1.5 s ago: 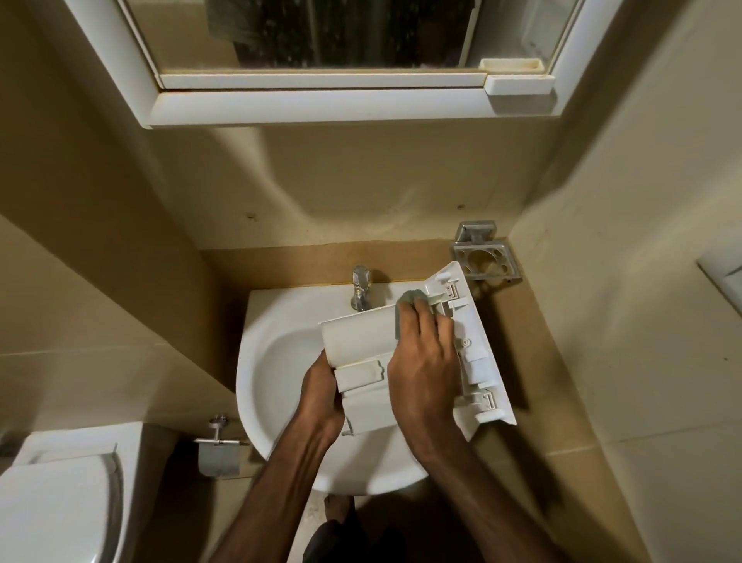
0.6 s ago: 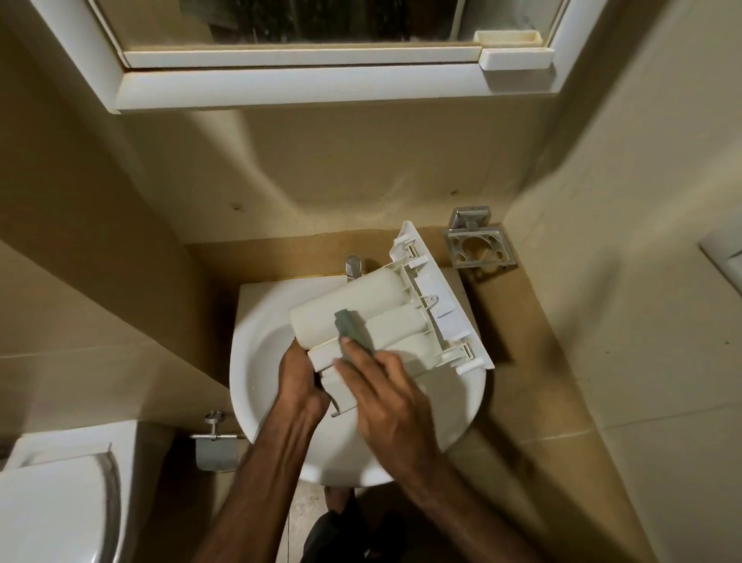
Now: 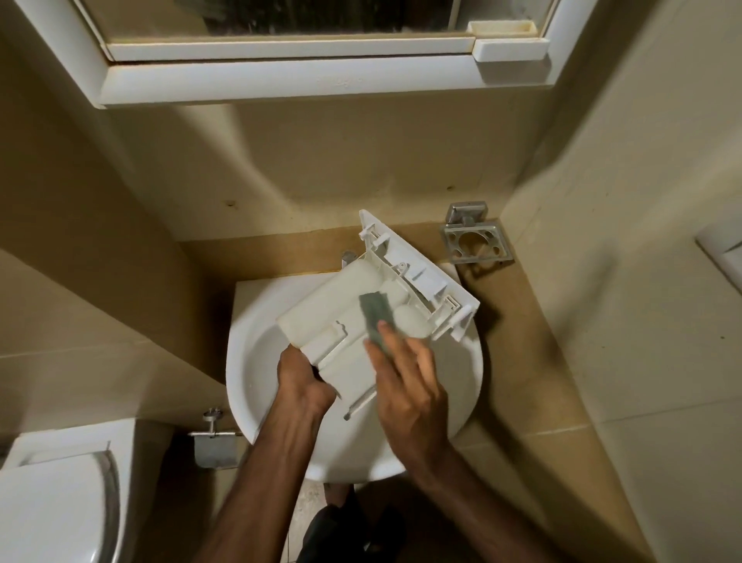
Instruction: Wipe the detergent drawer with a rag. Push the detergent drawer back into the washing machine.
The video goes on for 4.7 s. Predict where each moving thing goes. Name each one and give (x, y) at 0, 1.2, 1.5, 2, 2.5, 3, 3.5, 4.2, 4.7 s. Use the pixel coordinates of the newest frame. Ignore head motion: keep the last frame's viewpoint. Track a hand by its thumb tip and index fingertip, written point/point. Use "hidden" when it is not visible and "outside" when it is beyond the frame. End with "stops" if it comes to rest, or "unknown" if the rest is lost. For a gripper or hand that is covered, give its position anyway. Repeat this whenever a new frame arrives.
white detergent drawer: (369, 319) (375, 319) (395, 329) (415, 350) (388, 348) (372, 343) (349, 346) (279, 368) outside
green rag: (377, 317) (331, 373) (334, 354) (367, 317) (401, 279) (489, 235) (454, 235) (464, 234) (464, 234)
left hand: (328, 333)/(338, 321) (327, 349)/(341, 344) (326, 345)/(353, 343) (327, 317)/(353, 316) (318, 305)/(350, 318) (299, 312)/(330, 320) (285, 330)/(304, 327) (202, 368)/(217, 364) outside
right hand: (383, 365)/(367, 349) (367, 389)/(346, 378) (352, 381)/(332, 373) (345, 299)/(325, 275) (416, 304)/(405, 280) (504, 225)/(514, 190) (474, 246)/(458, 230) (332, 382)/(333, 304) outside

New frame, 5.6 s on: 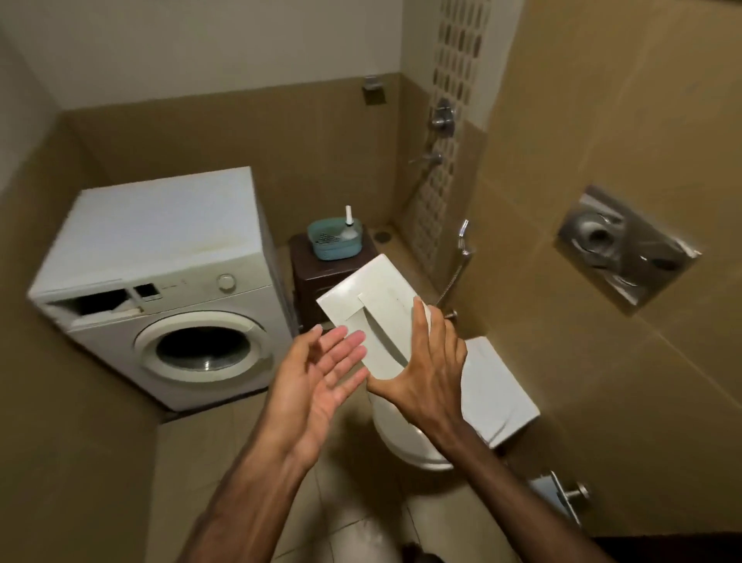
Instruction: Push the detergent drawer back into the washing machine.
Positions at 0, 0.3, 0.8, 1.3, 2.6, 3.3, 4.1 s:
white detergent drawer: (380, 319) (317, 296) (219, 260) (92, 297) (57, 352) (62, 346) (74, 341)
left hand: (318, 330)/(346, 333) (269, 301)/(306, 317) (204, 271)/(223, 271) (99, 315)/(105, 315) (44, 365)/(47, 373) (58, 359)/(55, 363) (64, 352)/(65, 357)
right hand: (356, 366)/(416, 303) (304, 339)/(343, 282) (224, 299)/(239, 253) (115, 338)/(109, 279) (119, 252)/(125, 246) (126, 257)/(136, 253) (127, 254)/(137, 253)

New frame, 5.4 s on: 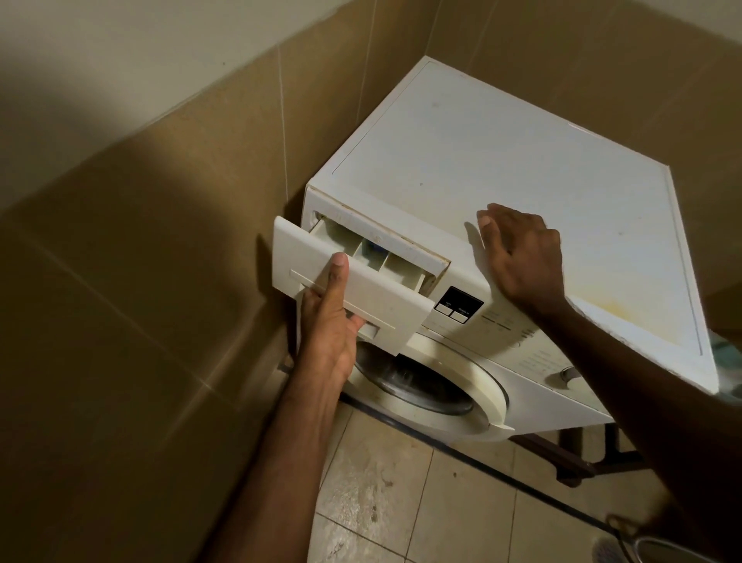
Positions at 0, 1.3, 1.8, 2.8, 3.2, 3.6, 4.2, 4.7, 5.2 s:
white detergent drawer: (354, 282) (373, 261) (342, 299) (367, 265) (374, 260) (371, 262) (371, 258) (346, 288) (335, 307)
left hand: (347, 262)/(334, 263) (370, 243)/(371, 240) (325, 311)/(319, 296) (364, 251)/(359, 248) (364, 244)/(363, 247) (327, 282)/(342, 291) (360, 241)/(363, 241) (322, 292)/(318, 286) (303, 322)/(307, 308)

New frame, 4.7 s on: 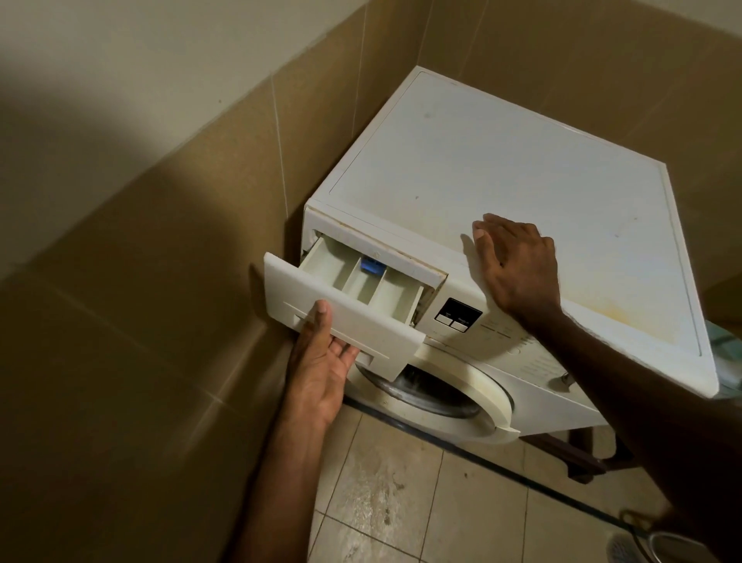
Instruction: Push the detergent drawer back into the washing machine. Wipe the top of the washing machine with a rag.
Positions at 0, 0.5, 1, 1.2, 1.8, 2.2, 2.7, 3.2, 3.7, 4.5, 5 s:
white detergent drawer: (348, 304) (337, 324) (367, 277) (375, 266) (371, 236) stops
black and white checkered rag: hidden hidden hidden hidden hidden (675, 343) (675, 343) (675, 343) (675, 343) (698, 326) outside
left hand: (325, 310)/(321, 302) (308, 340)/(311, 324) (356, 263)/(355, 262) (361, 254)/(366, 254) (328, 279)/(337, 285) (390, 270)/(388, 261) (530, 233)/(521, 217) outside/(735, 265) (708, 329)/(694, 324) (679, 327)/(663, 311) outside
right hand: (487, 234)/(479, 231) (487, 235)/(478, 233) (489, 234)/(481, 230) (487, 235)/(480, 230) (489, 235)/(484, 237) (486, 236)/(483, 236) (575, 252)/(572, 244) outside (720, 354)/(712, 363) (696, 326)/(685, 342) outside

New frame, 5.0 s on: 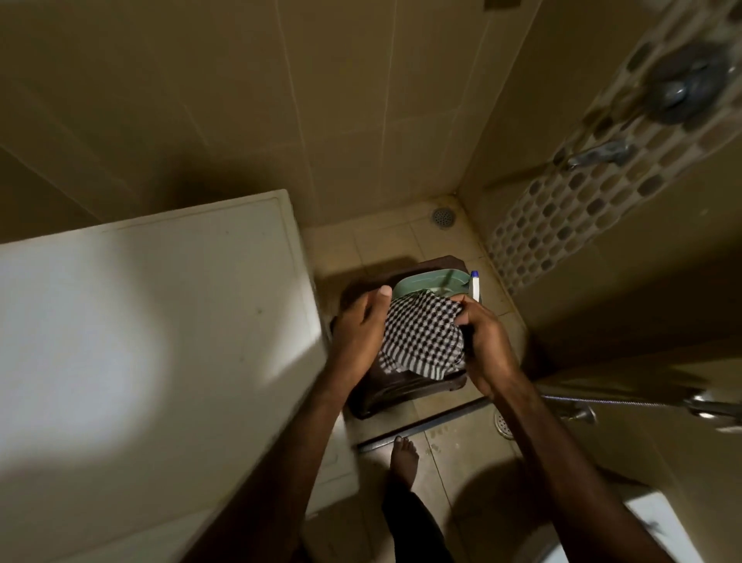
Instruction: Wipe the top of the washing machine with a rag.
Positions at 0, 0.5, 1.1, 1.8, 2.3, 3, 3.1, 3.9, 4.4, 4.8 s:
black and white checkered rag: (422, 334) (334, 459) (327, 458) (251, 434) (293, 424) (237, 453) (234, 480) (222, 471) (277, 398) (112, 536)
left hand: (390, 285)/(395, 293) (308, 384)/(327, 382) (145, 428)/(158, 394) (148, 430)/(154, 388) (149, 432)/(155, 387) (149, 431)/(155, 389) (149, 432)/(155, 389) (138, 432)/(154, 395) outside/(25, 464) outside
right hand: (453, 320)/(438, 314) (326, 444)/(322, 412) (313, 483)/(328, 435) (226, 468)/(248, 411) (255, 447)/(280, 395) (211, 486)/(227, 432) (224, 520)/(235, 462) (171, 497)/(202, 442) (252, 412)/(282, 365) outside/(106, 525)

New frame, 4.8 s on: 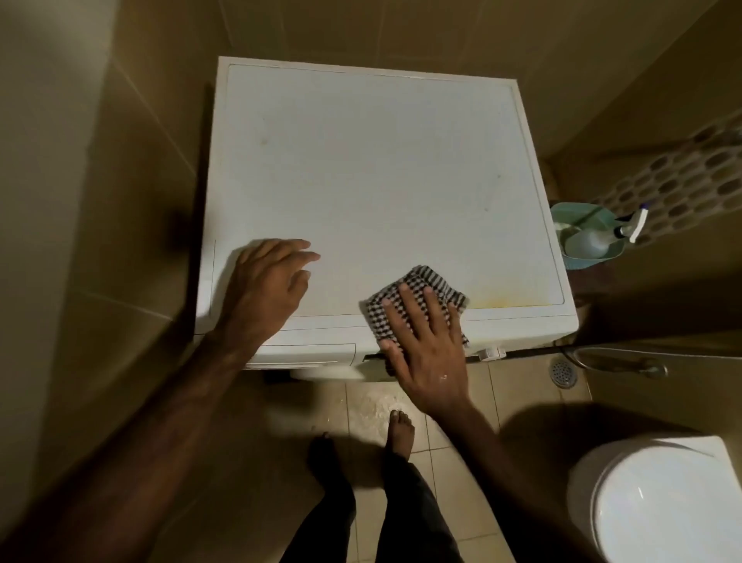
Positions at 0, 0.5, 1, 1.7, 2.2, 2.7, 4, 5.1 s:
black and white checkered rag: (413, 304) (339, 305) (283, 305) (222, 276) (216, 285) (216, 291) (248, 336) (239, 252)
left hand: (302, 272)/(313, 258) (253, 279)/(266, 263) (190, 301)/(191, 271) (143, 286)/(180, 279) (137, 273)/(178, 267) (142, 287)/(177, 286) (167, 318)/(176, 303) (185, 260)/(186, 243)
right hand: (389, 341)/(394, 300) (329, 341)/(328, 300) (268, 346)/(262, 306) (194, 311)/(193, 287) (180, 347)/(181, 313) (195, 352)/(190, 334) (261, 379)/(216, 362) (192, 291)/(193, 251)

